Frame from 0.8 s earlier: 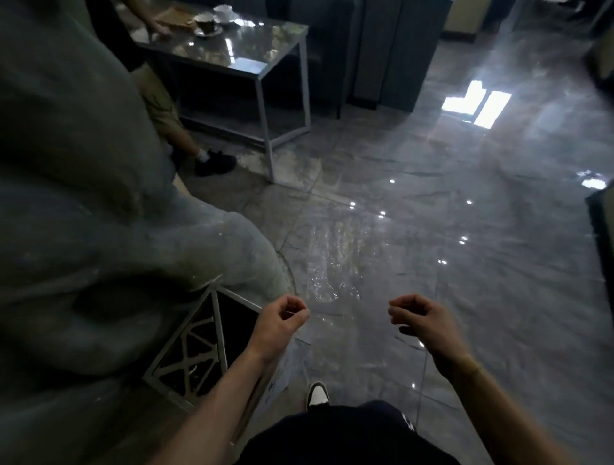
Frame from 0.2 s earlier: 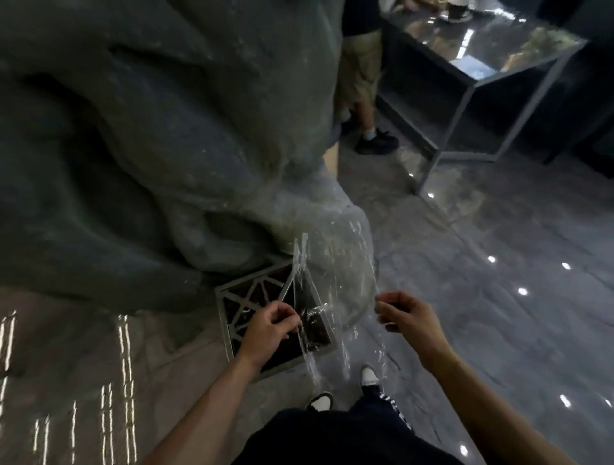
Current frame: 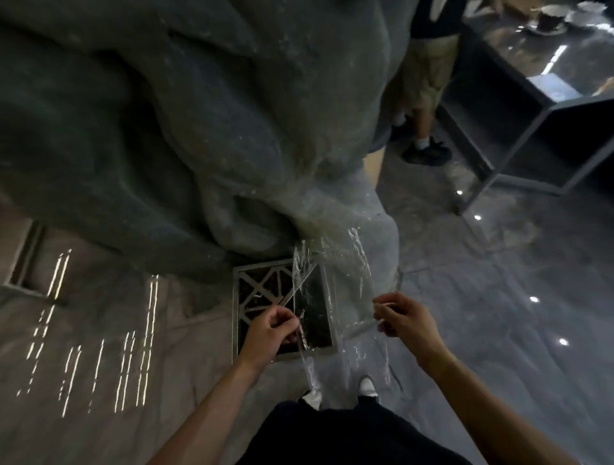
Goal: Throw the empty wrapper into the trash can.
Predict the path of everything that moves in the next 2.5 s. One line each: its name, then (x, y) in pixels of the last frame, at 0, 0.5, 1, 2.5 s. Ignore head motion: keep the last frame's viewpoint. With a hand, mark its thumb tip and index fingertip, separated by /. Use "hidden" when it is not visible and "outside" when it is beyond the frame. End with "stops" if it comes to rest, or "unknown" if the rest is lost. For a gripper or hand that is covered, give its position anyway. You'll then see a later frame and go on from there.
clear plastic wrapper: (338, 314) (318, 362) (309, 365) hidden
left hand: (296, 321)/(296, 320) (279, 359)/(278, 355) (270, 359)/(271, 357) (260, 377)/(250, 347)
right hand: (379, 308)/(375, 306) (347, 321)/(345, 316) (345, 350)/(326, 328) (325, 350)/(313, 326)

